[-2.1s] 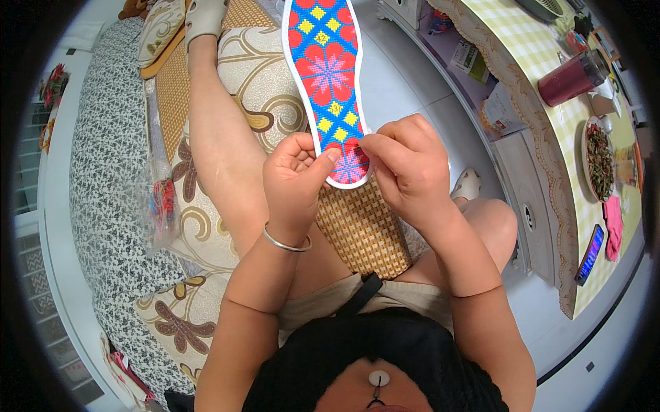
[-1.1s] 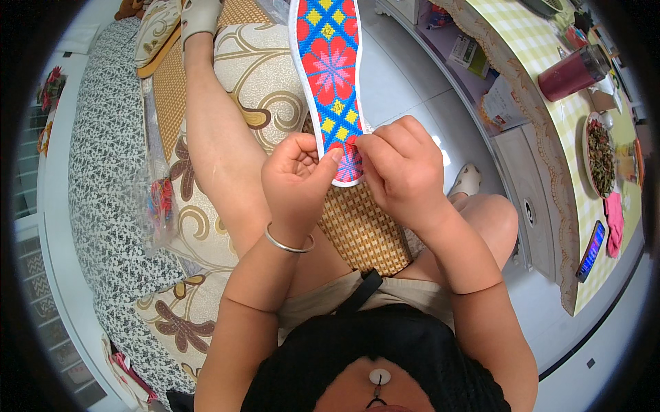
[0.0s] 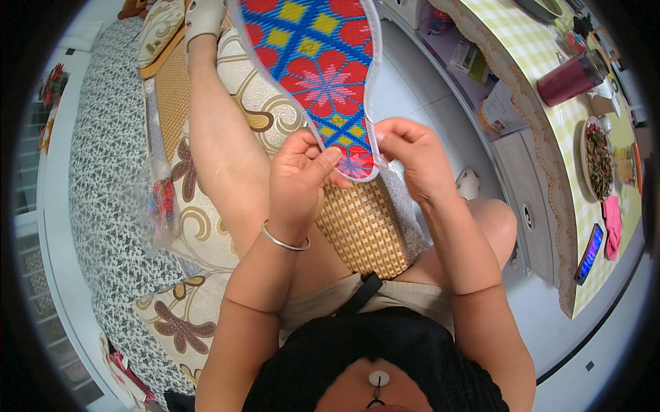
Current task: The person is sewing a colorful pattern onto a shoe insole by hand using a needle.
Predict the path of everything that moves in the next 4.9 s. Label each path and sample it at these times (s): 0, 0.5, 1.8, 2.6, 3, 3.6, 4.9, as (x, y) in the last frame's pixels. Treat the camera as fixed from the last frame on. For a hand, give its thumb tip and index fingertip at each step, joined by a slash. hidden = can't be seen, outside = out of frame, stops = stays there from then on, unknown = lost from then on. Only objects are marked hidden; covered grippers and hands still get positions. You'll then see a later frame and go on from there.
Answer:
colorful embroidered insole: (324, 84) (352, 94) (302, 96) (327, 78) (321, 79) (345, 82) (315, 79)
sewing needle with red thread: hidden hidden (343, 162) (346, 151) (347, 147) (352, 158) (353, 142)
left hand: (332, 147)/(331, 138) (343, 154)/(344, 147) (319, 151)/(348, 151) (343, 157)/(342, 143) (342, 152)/(338, 141) (354, 154)/(348, 145) (336, 147)/(331, 138)
right hand: (377, 131)/(370, 130) (369, 135)/(358, 139) (360, 166)/(361, 161) (363, 145)/(357, 141) (365, 152)/(360, 141) (365, 158)/(367, 149) (364, 151)/(366, 145)

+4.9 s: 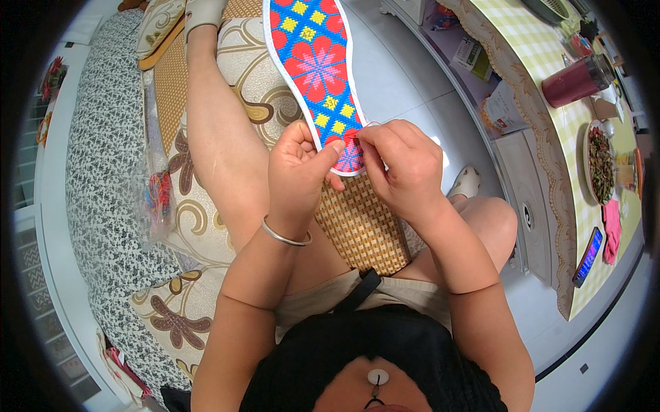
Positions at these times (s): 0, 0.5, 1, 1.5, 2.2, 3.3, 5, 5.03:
colorful embroidered insole: (318, 70) (315, 69) (315, 69) (356, 78) (285, 70) (309, 90) (340, 71) (342, 72)
sewing needle with red thread: (356, 136) (354, 137) (354, 136) hidden hidden (402, 108) hidden hidden
left hand: (338, 141)/(333, 131) (340, 140)/(333, 130) (339, 140)/(334, 129) (351, 151)/(342, 149) (334, 135)/(333, 122) (333, 148)/(352, 132) (340, 147)/(338, 141) (341, 147)/(339, 140)
right hand: (367, 145)/(369, 139) (367, 143)/(368, 139) (368, 140)/(367, 138) (367, 151)/(373, 151) (385, 122)/(382, 121) (416, 115)/(404, 117) (367, 148)/(360, 143) (367, 147)/(359, 141)

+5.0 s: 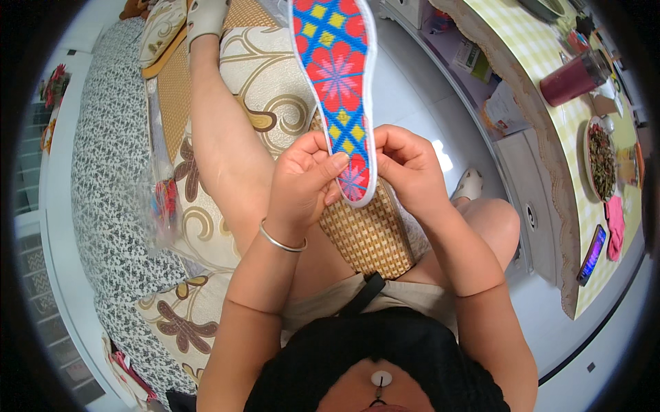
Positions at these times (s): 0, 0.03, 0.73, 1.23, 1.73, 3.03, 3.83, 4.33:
colorful embroidered insole: (336, 80) (338, 81) (333, 83) (334, 83) (339, 84) (329, 84) (293, 80) (313, 84)
sewing needle with red thread: hidden hidden hidden (358, 156) (363, 144) (352, 151) hidden hidden
left hand: (339, 154)/(337, 148) (340, 154)/(338, 147) (342, 158)/(337, 143) (353, 160)/(351, 139) (351, 159)/(352, 139) (343, 161)/(339, 141) (334, 144)/(336, 133) (342, 149)/(346, 135)
right hand: (366, 154)/(358, 149) (365, 153)/(358, 148) (363, 144)/(354, 134) (366, 155)/(370, 147) (380, 136)/(372, 135) (365, 166)/(367, 158) (380, 134)/(374, 136) (366, 137)/(359, 143)

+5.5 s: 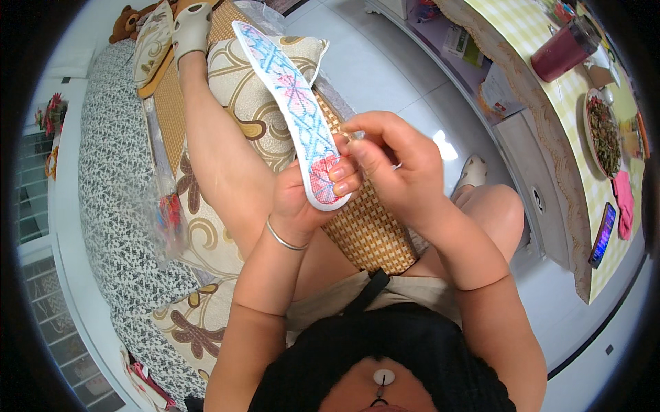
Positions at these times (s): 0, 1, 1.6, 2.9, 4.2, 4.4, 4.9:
colorful embroidered insole: (296, 108) (297, 106) (310, 107) (305, 83) (292, 86) stops
sewing needle with red thread: (348, 138) (325, 164) hidden hidden (342, 143) (342, 143) (335, 147)
left hand: (316, 153)/(342, 148) (309, 156)/(343, 140) (326, 158)/(338, 141) (336, 154)/(334, 138) (327, 152)/(323, 138) (327, 152)/(322, 139) (329, 154)/(320, 144)
right hand: (359, 144)/(356, 138) (344, 169)/(342, 162) (347, 160)/(346, 155) (352, 146)/(352, 139) (358, 151)/(354, 143) (358, 151)/(356, 145) (351, 157)/(353, 150)

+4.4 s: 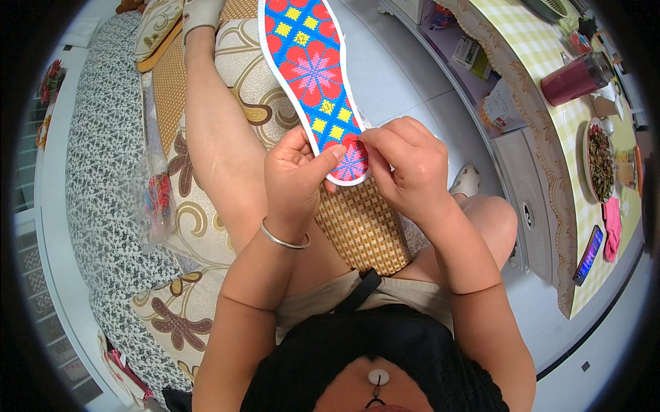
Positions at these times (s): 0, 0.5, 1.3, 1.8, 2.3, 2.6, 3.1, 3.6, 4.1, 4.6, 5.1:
colorful embroidered insole: (312, 74) (318, 72) (313, 80) (317, 95) (306, 94) (305, 93) (307, 93) (311, 96) (315, 97) (314, 97) (320, 88)
sewing needle with red thread: (358, 139) (351, 142) (386, 122) (410, 110) (344, 161) (342, 161) (340, 162) (341, 163) (344, 164) (344, 163) hidden
left hand: (339, 146)/(335, 132) (342, 148)/(334, 137) (338, 143)/(342, 128) (329, 143)/(353, 139) (324, 146)/(357, 134) (322, 147)/(356, 133) (322, 147)/(356, 132) (324, 148)/(357, 135) (325, 144)/(359, 136) (325, 145)/(360, 136) (334, 147)/(347, 137)
right hand: (372, 149)/(372, 143) (365, 155)/(369, 148) (370, 133)/(363, 138) (413, 115)/(405, 111) (361, 165)/(359, 162) (360, 165)/(354, 161) (360, 165)/(354, 161) (358, 167)/(357, 163) (361, 169)/(359, 163) (362, 168)/(359, 165) (361, 154)/(358, 149)

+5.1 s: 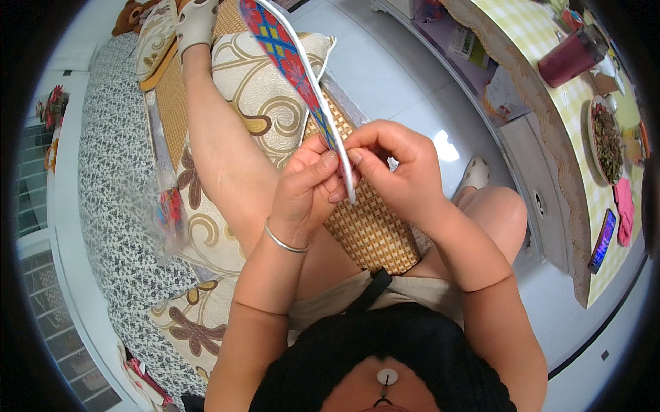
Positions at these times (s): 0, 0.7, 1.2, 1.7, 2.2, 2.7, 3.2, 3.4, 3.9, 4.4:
colorful embroidered insole: (310, 95) (296, 79) (313, 81) (312, 78) (299, 79) (297, 81) (299, 81) (324, 85) (301, 83) (293, 81)
sewing needle with red thread: hidden hidden (355, 150) (397, 114) (356, 134) (353, 137) (354, 139) (350, 143) hidden hidden
left hand: (329, 151)/(342, 140) (332, 149)/(328, 129) (344, 151)/(343, 135) (340, 148)/(336, 132) (337, 146)/(332, 132) (334, 147)/(331, 133) (337, 148)/(331, 134) (342, 154)/(336, 140) (335, 147)/(335, 136) (334, 141)/(338, 128)
right hand: (355, 156)/(352, 151) (366, 139)/(363, 125) (363, 147)/(363, 138) (399, 120)/(396, 119) (370, 140)/(369, 135) (367, 143)/(366, 138) (364, 152)/(368, 146) (361, 155)/(366, 150) (362, 148)/(359, 139) (363, 132)/(354, 138)

